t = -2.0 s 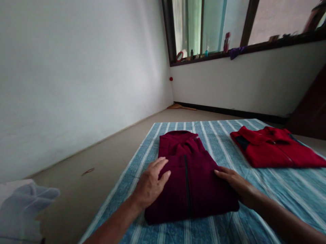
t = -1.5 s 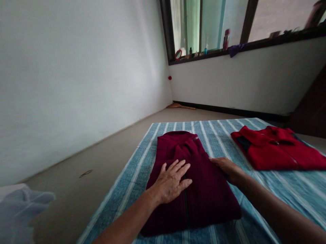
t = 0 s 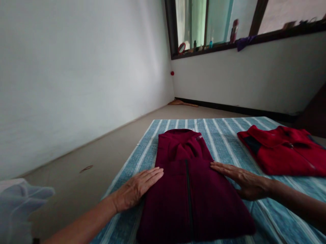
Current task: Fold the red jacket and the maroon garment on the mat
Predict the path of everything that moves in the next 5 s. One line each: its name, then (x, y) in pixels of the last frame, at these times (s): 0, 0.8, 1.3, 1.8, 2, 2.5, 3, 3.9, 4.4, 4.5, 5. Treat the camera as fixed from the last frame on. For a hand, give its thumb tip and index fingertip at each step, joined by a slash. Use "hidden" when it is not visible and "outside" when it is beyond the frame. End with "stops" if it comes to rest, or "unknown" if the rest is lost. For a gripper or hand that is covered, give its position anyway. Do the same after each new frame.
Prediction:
maroon zip-up garment: (190, 183) (190, 182) (192, 187) (182, 150) (181, 150) (182, 149) (179, 133) (204, 217) (198, 208) (198, 208) (200, 205)
left hand: (149, 184)/(166, 176) (156, 180)/(167, 172) (154, 190)/(163, 182) unknown
right hand: (230, 192)/(214, 168) (219, 178)/(208, 170) (226, 176)/(214, 171) (204, 145)/(206, 152) (204, 144)/(207, 153) (196, 129)/(200, 136) (202, 125)/(203, 119) (257, 209)/(240, 203) (215, 167)/(211, 173) (216, 167)/(213, 172) (214, 159)/(209, 162)

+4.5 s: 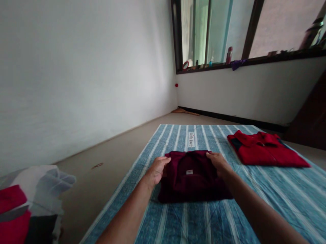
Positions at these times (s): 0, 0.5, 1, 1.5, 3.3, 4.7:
left hand: (174, 160)/(173, 163) (177, 152)/(176, 154) (175, 157)/(173, 154) (185, 154)/(189, 154) unknown
right hand: (206, 154)/(203, 157) (204, 149)/(201, 151) (201, 151)/(201, 155) (203, 153)/(208, 153) (200, 192)/(196, 183) (202, 181)/(203, 182)

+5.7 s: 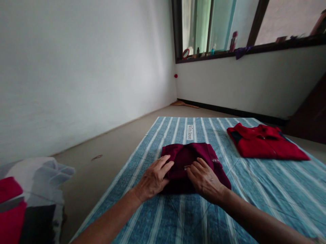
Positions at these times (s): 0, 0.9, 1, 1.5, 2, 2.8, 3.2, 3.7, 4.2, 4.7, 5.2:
left hand: (168, 176)/(174, 163) (168, 153)/(166, 148) (169, 153)/(167, 148) (168, 150)/(168, 151) (171, 148)/(171, 149) (178, 155)/(175, 150) (174, 156)/(176, 155) (172, 156)/(175, 157) (177, 153)/(176, 153) (185, 150)/(186, 148) (194, 147)/(197, 146)
right hand: (190, 175)/(188, 174) (167, 179)/(171, 181) (167, 178)/(171, 181) (170, 177)/(169, 183) (171, 179)/(169, 183) (171, 183)/(171, 185) (181, 148)/(179, 149) (182, 149)/(180, 150) (194, 148)/(193, 145) (204, 169)/(205, 164) (201, 178)/(202, 176)

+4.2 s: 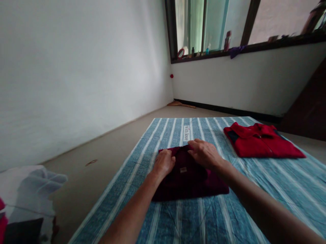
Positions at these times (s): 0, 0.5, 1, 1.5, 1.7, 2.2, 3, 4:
left hand: (173, 157)/(172, 157) (181, 154)/(183, 151) (190, 149)/(194, 149) (189, 151)/(190, 153) (189, 151)/(191, 152) (190, 165)/(192, 155) (189, 172)/(190, 158) (189, 172)/(190, 158)
right hand: (190, 151)/(189, 147) (201, 173)/(202, 168) (198, 183)/(199, 180) (203, 186)/(198, 183) (203, 186)/(199, 184) (203, 187)/(200, 189) (204, 192)/(200, 193) (202, 193)/(199, 192)

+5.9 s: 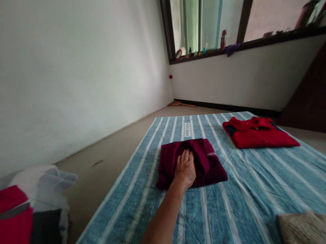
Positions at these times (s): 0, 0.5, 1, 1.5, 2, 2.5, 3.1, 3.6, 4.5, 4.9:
maroon zip-up garment: (190, 164) (183, 162) stops

